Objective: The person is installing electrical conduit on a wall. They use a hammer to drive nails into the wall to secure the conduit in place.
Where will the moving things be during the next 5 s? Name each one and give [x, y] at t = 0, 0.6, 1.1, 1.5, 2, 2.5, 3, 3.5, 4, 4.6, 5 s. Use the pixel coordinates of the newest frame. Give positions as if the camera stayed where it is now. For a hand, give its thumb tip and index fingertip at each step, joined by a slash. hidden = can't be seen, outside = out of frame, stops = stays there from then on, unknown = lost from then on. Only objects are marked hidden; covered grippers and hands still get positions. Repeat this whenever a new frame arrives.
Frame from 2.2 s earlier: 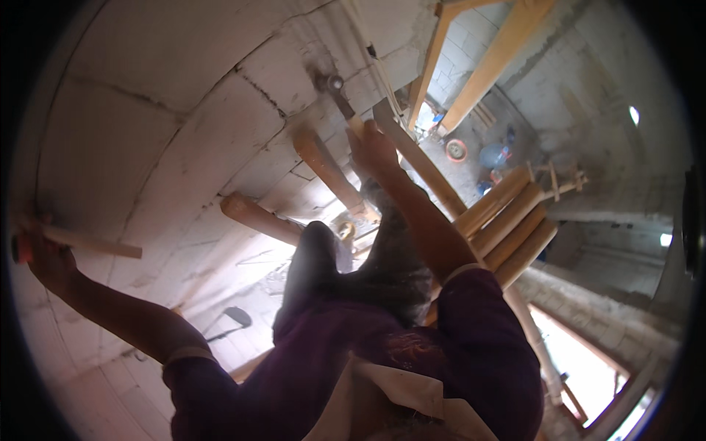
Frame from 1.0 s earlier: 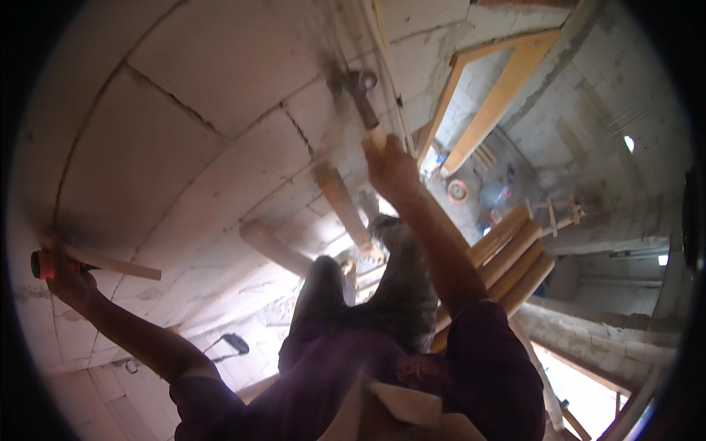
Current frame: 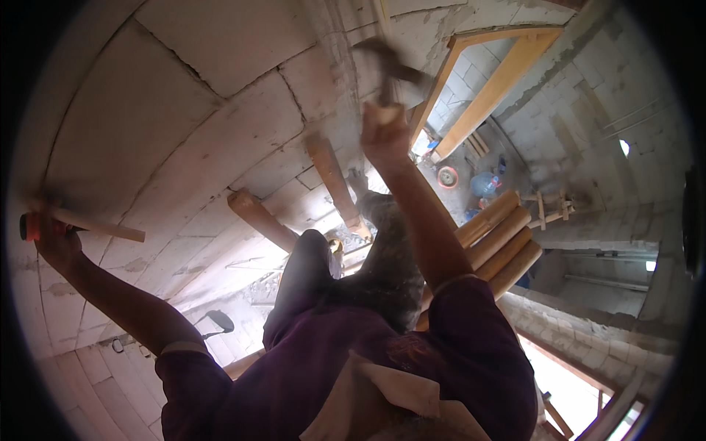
claw hammer with wooden handle: [386, 104] [421, 124] [388, 126] [378, 130] [362, 143] [358, 116] [378, 97] [415, 81] [426, 80] [374, 84] [375, 80]
chisel with orange grip: [42, 227] [39, 228] [39, 234] [41, 235] [40, 247] [39, 248] [42, 245] [41, 243] [42, 244] [45, 233] [47, 230]
short white conduit piece: [90, 224] [90, 229] [88, 237] [84, 241] [78, 248] [80, 251] [87, 247] [88, 244] [90, 244] [94, 235] [95, 232]
left hand: [45, 206]/[45, 207] [43, 206]/[43, 215] [34, 217]/[37, 224] [32, 220]/[33, 225] [35, 235]/[32, 231] [36, 231]/[34, 229] [39, 230]/[41, 221] [44, 227]/[46, 225] [40, 230]/[44, 219] [49, 220]/[48, 225] [50, 219]/[48, 210]
right hand: [366, 111]/[384, 107] [379, 130]/[393, 124] [362, 128]/[378, 124] [360, 136]/[373, 134] [357, 150]/[368, 146] [352, 125]/[368, 125] [365, 108]/[380, 109] [388, 90]/[398, 95] [383, 85]/[393, 89] [360, 97]/[383, 96] [362, 94]/[386, 93]

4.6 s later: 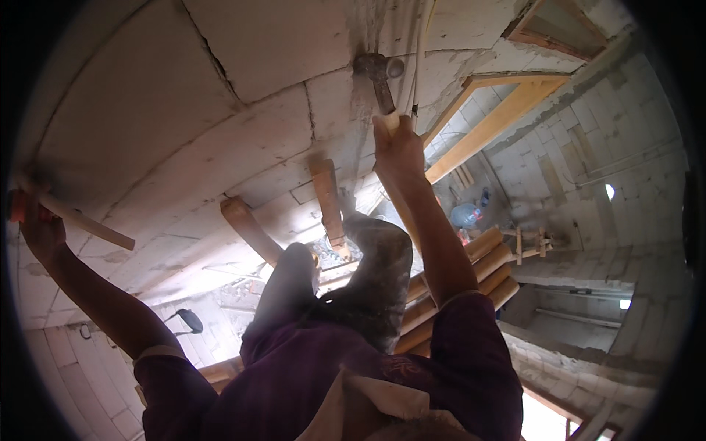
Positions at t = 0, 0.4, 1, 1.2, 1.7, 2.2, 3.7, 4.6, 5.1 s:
claw hammer with wooden handle: [389, 112] [392, 109] [401, 106] [440, 111] [387, 15] [370, 115] [365, 144] [372, 169] [387, 18]
chisel with orange grip: [28, 207] [30, 203] [29, 206] [26, 207] [30, 208] [33, 197] [23, 195] [28, 186] [30, 198]
short white conduit piece: [77, 218] [79, 214] [78, 219] [74, 219] [74, 215] [74, 208] [66, 213] [67, 201] [69, 210]
left hand: [34, 194]/[32, 199] [35, 192]/[34, 181] [32, 179]/[31, 172] [29, 187]/[28, 173] [33, 187]/[32, 174] [37, 178]/[36, 169] [27, 176]/[25, 172] [32, 170]/[32, 155] [32, 179]/[35, 160]
right hand: [374, 123]/[396, 125] [377, 122]/[399, 123] [384, 123]/[407, 122] [410, 110]/[424, 102] [364, 38]/[393, 43] [362, 127]/[379, 126] [359, 147]/[368, 148] [367, 181]/[377, 174] [368, 36]/[397, 37]

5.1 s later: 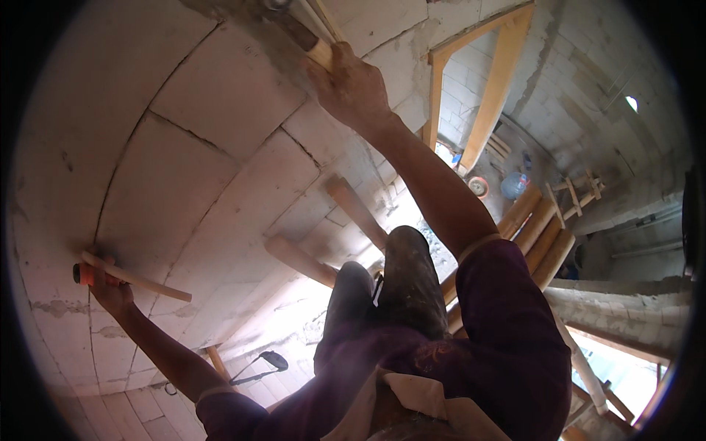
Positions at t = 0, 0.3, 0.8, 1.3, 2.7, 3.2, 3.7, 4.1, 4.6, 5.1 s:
claw hammer with wooden handle: [314, 47] [353, 116] [465, 216] [494, 297] hidden hidden hidden hidden hidden hidden
chisel with orange grip: [96, 276] [97, 276] [123, 264] [292, 187] [131, 160] [74, 271] [73, 270] [73, 274] [74, 272] [80, 272]
short white conduit piece: [135, 279] [136, 281] [169, 261] [328, 216] [345, 116] [334, 101] [324, 104] [321, 105] [318, 103] [310, 82]
left hand: [94, 262]/[93, 248] [95, 264]/[92, 252] [124, 244]/[126, 233] [310, 175]/[307, 161] [154, 135]/[146, 128] [72, 240]/[73, 243] [67, 239]/[71, 248] [65, 242]/[70, 249] [67, 245]/[71, 249] [73, 247]/[75, 251]
right hand: [306, 70]/[333, 57] [346, 127]/[363, 119] [456, 223]/[465, 225] [485, 301]/[483, 308] [350, 129]/[355, 122] [337, 115]/[345, 112] [324, 119]/[331, 118] [322, 122]/[323, 116] [321, 120]/[323, 114] [315, 93]/[323, 89]

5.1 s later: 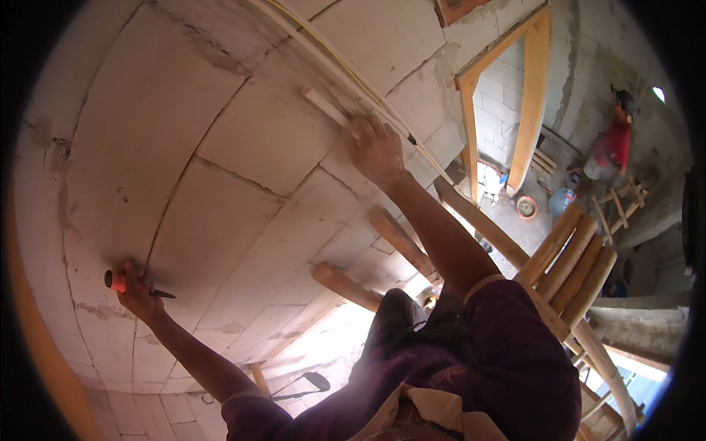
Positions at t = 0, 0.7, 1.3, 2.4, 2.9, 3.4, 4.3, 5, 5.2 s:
chisel with orange grip: [130, 284] [132, 283] [133, 282] [126, 283] [131, 278] [137, 274] [123, 271] hidden hidden
short white conduit piece: [343, 121] [313, 87] [311, 83] hidden [503, 246] [567, 290] [559, 298] stops
right hand: [349, 132]/[355, 127] [320, 100]/[327, 100] [316, 94]/[326, 94] [228, 49]/[241, 43] [490, 244]/[494, 247] [561, 286]/[570, 284] [553, 288]/[563, 286] stops

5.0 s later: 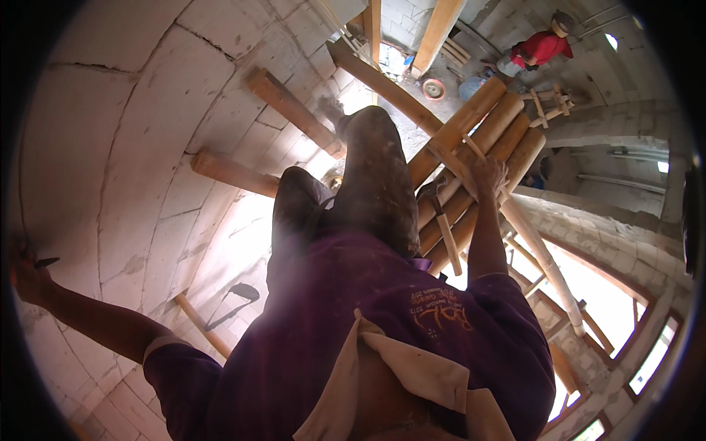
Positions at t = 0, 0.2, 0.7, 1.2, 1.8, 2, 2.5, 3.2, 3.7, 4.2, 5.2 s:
claw hammer with wooden handle: [442, 219] [442, 219] [442, 219] [442, 219] [441, 208] [442, 219] [437, 210] [456, 152] [427, 156] [419, 131] [404, 117]
chisel with orange grip: hidden hidden hidden [35, 269] [232, 123] [205, 116] hidden hidden hidden hidden hidden
right hand: [477, 159]/[485, 159] [477, 163]/[484, 161] [473, 164]/[479, 160] [471, 166]/[486, 162] [436, 199]/[448, 196] [433, 220]/[445, 210] [428, 214]/[433, 218] [440, 161]/[442, 164] [412, 165]/[416, 166] [402, 144]/[411, 138] [390, 133]/[398, 124]

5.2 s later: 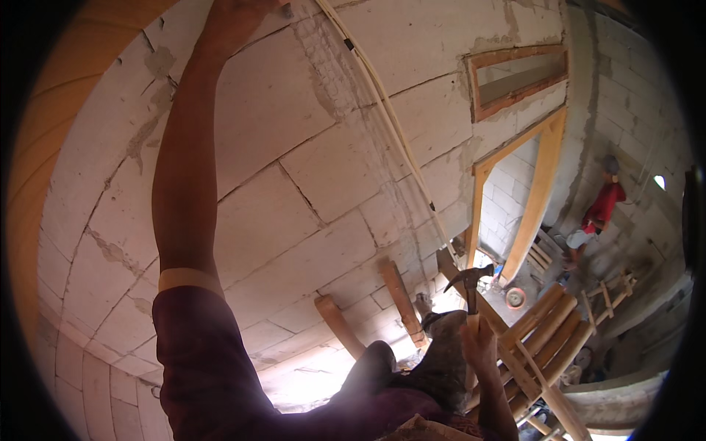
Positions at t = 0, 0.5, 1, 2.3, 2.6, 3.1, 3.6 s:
claw hammer with wooden handle: [473, 315] [471, 263] [479, 284] outside outside outside outside
chisel with orange grip: [281, 6] outside outside outside outside outside outside
left hand: outside [286, 17]/[288, 4] outside outside outside outside outside
right hand: [464, 327]/[471, 323] [461, 286]/[471, 273] [471, 300]/[481, 291] [389, 37]/[419, 20] [371, 7]/[412, 8] outside/[409, 9] outside/[421, 7]

